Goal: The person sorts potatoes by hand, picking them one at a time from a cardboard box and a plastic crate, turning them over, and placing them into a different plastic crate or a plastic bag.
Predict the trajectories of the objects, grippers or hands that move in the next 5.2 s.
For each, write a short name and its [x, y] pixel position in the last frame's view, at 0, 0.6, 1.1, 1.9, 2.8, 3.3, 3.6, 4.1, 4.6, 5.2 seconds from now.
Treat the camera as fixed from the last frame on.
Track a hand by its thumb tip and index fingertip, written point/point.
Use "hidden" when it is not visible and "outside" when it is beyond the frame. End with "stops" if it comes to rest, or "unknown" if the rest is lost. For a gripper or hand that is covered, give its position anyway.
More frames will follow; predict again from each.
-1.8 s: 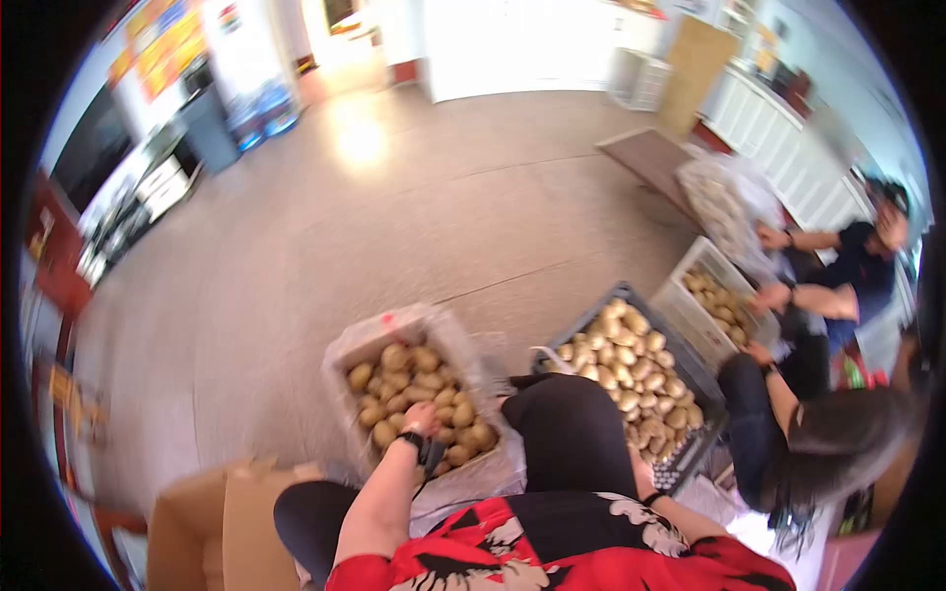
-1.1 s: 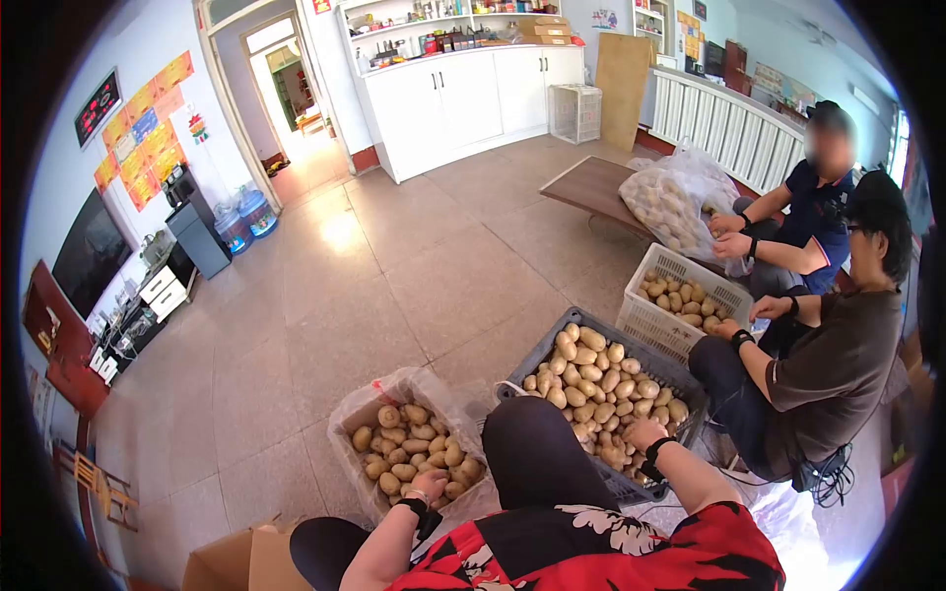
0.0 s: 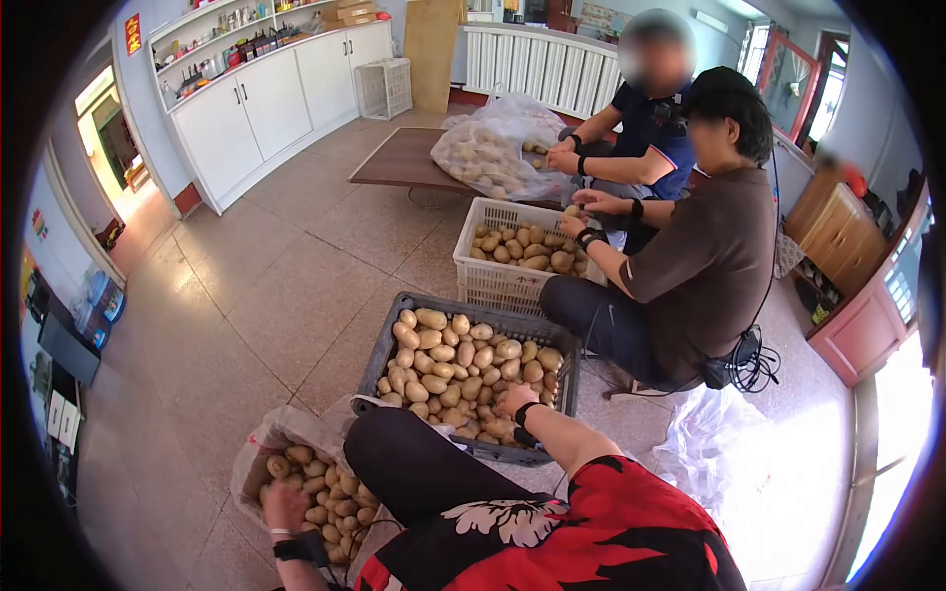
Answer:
round tan potato: hidden [486, 400] [306, 487] [336, 509] hidden hidden hidden hidden hidden hidden
oval yellow potato: hidden hidden hidden hidden [497, 406] [309, 486] [335, 489] [331, 505] [313, 491] hidden
left hand: [275, 484]/[280, 480] [342, 496]/[342, 491] [283, 471]/[310, 457] [326, 499]/[327, 497] [330, 496]/[339, 499] [289, 479]/[308, 466] [320, 485]/[331, 479] [321, 503]/[323, 499] [308, 496]/[304, 489] [330, 501]/[334, 497]
right hand: [496, 414]/[511, 394] [482, 417]/[494, 402] [322, 492]/[303, 472] [496, 427]/[508, 419] [487, 406]/[494, 406] [310, 487]/[299, 476] [326, 422]/[321, 405] [512, 406]/[519, 387] stops

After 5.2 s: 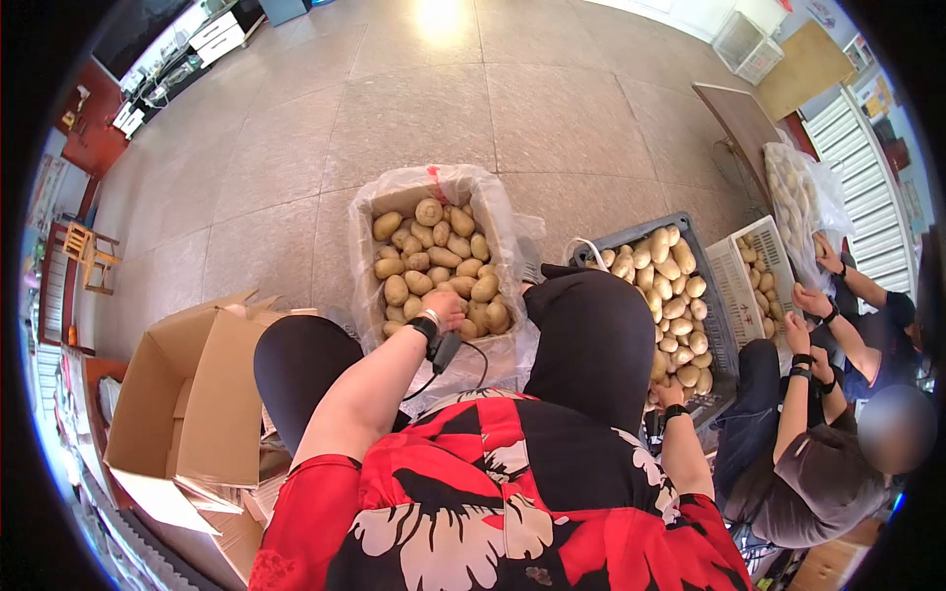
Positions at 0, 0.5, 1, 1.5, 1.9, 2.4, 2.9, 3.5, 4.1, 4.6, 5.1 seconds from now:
oblong tan potato: hidden [659, 383] [615, 285] [485, 294] [438, 291] hidden hidden hidden hidden hidden hidden
pale yellow potato: hidden hidden hidden hidden hidden hidden hidden hidden hidden [674, 337] [493, 304]
left hand: [455, 292]/[460, 291] [457, 332]/[453, 317] [468, 332]/[469, 317] [463, 267]/[489, 282] [432, 273]/[441, 277] [401, 256]/[402, 249] [451, 286]/[455, 292] [461, 322]/[457, 316] [466, 326]/[461, 319] [481, 312]/[478, 312] [485, 257]/[520, 272]
right hand: [653, 387]/[666, 377] [662, 368]/[656, 374] [632, 264]/[604, 248] [476, 299]/[488, 274] [466, 344]/[479, 326] [468, 350]/[479, 332] [490, 323]/[489, 297] [640, 365]/[652, 360] [624, 389]/[624, 378] [657, 343]/[664, 334] [498, 303]/[494, 272]

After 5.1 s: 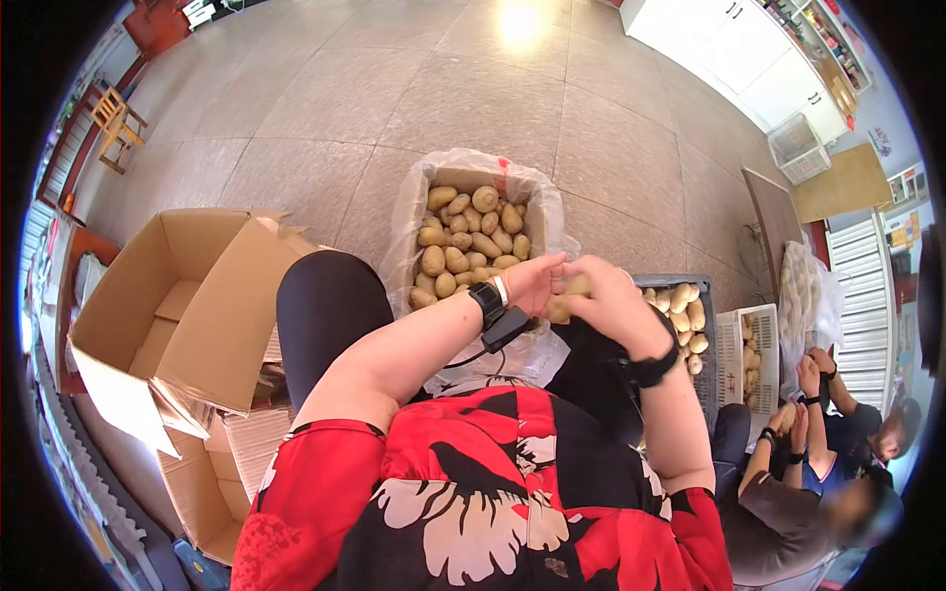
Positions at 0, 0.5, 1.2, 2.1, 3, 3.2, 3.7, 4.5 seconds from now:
pale yellow potato: [569, 295] [474, 259] hidden hidden hidden hidden hidden hidden
oblong yellow potato: hidden hidden hidden hidden [686, 298] [605, 265] [507, 290] hidden
left hand: [564, 254]/[586, 278] [478, 251]/[477, 245] [491, 273]/[491, 278] [491, 306]/[490, 304] [538, 292]/[533, 294] [562, 259]/[576, 271] [517, 301]/[511, 286] [509, 332]/[524, 318]
right hand: [575, 295]/[578, 268] [547, 308]/[556, 287] [643, 277]/[648, 256] [640, 404]/[657, 398] [683, 295]/[683, 287] [601, 272]/[613, 261] [585, 254]/[595, 248] [578, 256]/[588, 245]

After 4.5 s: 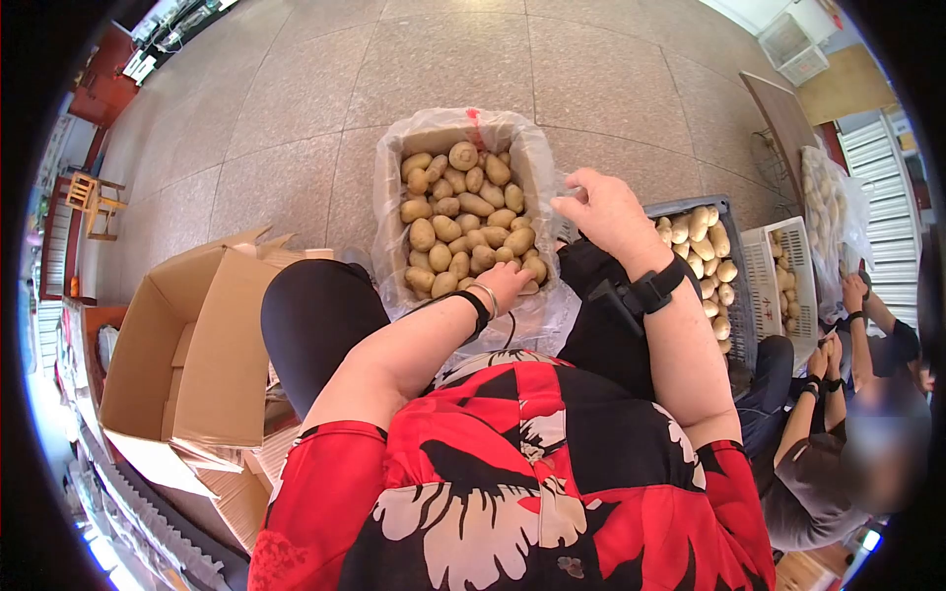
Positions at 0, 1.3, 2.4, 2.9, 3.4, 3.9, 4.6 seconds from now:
large pale potato: hidden hidden hidden hidden [759, 277] [538, 207] [498, 216]
left hand: [515, 295]/[529, 276] [454, 227]/[453, 220] [462, 286]/[456, 277] [465, 292]/[460, 274] [526, 324]/[524, 320] [516, 216]/[536, 233] [485, 192]/[497, 201]
right hand: [561, 203]/[574, 187] [654, 176]/[653, 166] [657, 391]/[665, 377] [655, 377]/[668, 375] [788, 292]/[756, 259] [535, 211]/[545, 184] [512, 285]/[517, 258]

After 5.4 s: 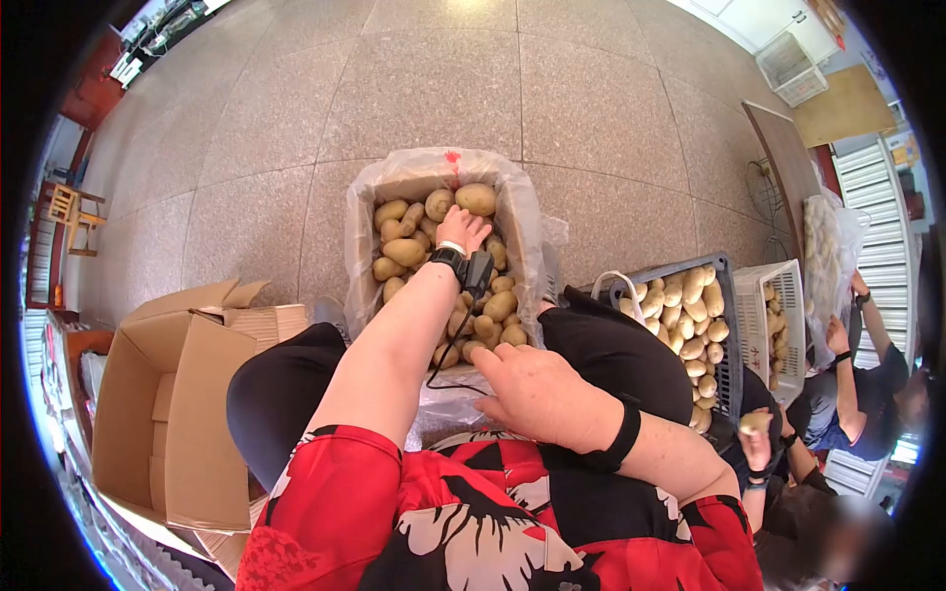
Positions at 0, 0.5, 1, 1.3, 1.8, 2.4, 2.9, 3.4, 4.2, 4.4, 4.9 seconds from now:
left hand: [465, 212]/[456, 204] [468, 229]/[466, 225] [467, 300]/[474, 284] [462, 312]/[466, 303] [479, 343]/[480, 327] [469, 344]/[469, 328] [484, 352]/[481, 336] [496, 357]/[495, 344] [494, 362]/[489, 349] stops
right hand: [486, 402]/[489, 365] [486, 402]/[496, 372] [493, 394]/[501, 362] [564, 377]/[568, 332] [676, 422]/[687, 414] [653, 432]/[659, 432] [645, 423]/[678, 418] [640, 415]/[642, 417] [628, 429]/[639, 423] [628, 427]/[637, 423] [633, 419]/[644, 412]

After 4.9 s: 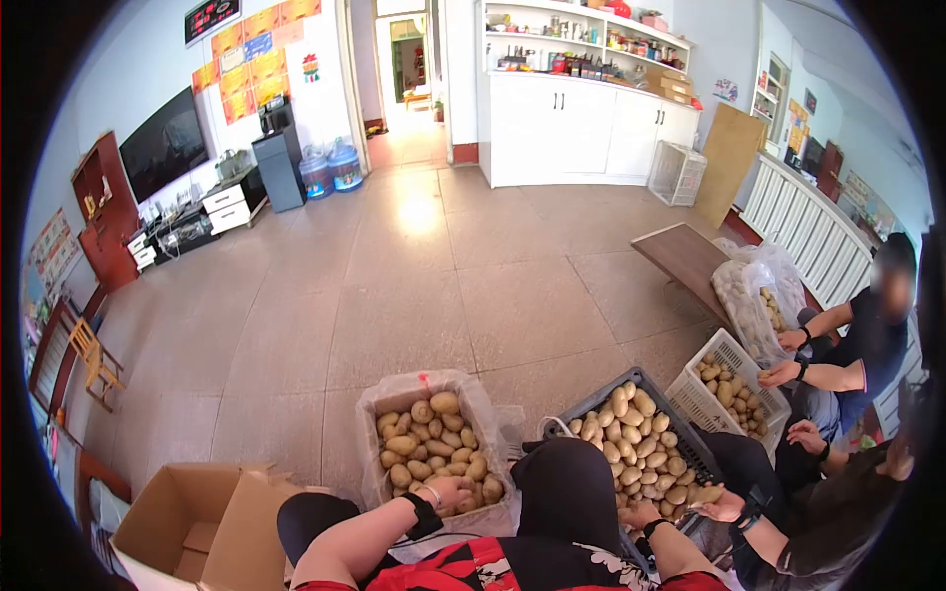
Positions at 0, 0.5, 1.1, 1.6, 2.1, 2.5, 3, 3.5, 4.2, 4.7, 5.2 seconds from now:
plump tan potato: hidden [653, 440] [450, 451] [420, 464] hidden hidden hidden hidden hidden hidden hidden
left hand: [470, 494]/[468, 489] [481, 475]/[486, 471] [441, 435]/[472, 437] [420, 446]/[423, 450] [389, 418]/[395, 428] [386, 426]/[392, 421] [415, 407]/[418, 409] [373, 414]/[375, 410] [253, 380]/[276, 370] [269, 316]/[290, 304] [333, 365]/[364, 365]
right hand: [618, 518]/[630, 511] [648, 446]/[651, 439] [456, 464]/[467, 459] [461, 501]/[466, 488] [459, 499]/[462, 485] [457, 496]/[460, 483] [467, 491]/[467, 483] [466, 491]/[472, 482] [587, 389]/[588, 354] [590, 297]/[578, 306] [541, 354]/[530, 357]

